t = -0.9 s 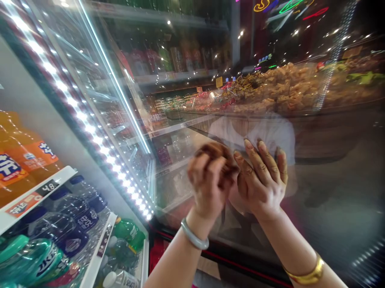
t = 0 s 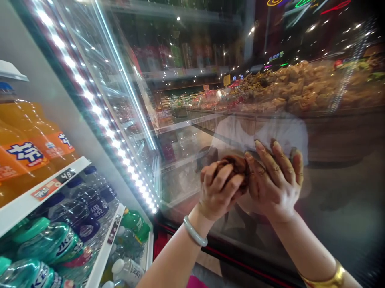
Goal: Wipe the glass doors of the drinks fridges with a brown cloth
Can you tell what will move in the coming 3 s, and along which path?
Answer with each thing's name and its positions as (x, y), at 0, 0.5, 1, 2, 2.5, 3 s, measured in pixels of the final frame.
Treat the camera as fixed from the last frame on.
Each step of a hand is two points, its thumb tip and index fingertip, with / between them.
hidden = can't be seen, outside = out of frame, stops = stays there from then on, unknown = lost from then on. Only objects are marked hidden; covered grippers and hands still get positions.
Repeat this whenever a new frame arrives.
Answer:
brown cloth: (233, 171) (205, 161) (171, 155) (205, 179) (191, 176) (200, 170)
left hand: (237, 178)/(236, 170) (214, 167)/(214, 162) (182, 160)/(174, 153) (209, 183)/(206, 177) (198, 178)/(190, 171) (211, 176)/(207, 170)
right hand: (253, 171)/(247, 155) (236, 166)/(228, 152) (223, 177)/(216, 170) (226, 178)/(220, 171) (227, 179)/(222, 172) (228, 179)/(227, 181)

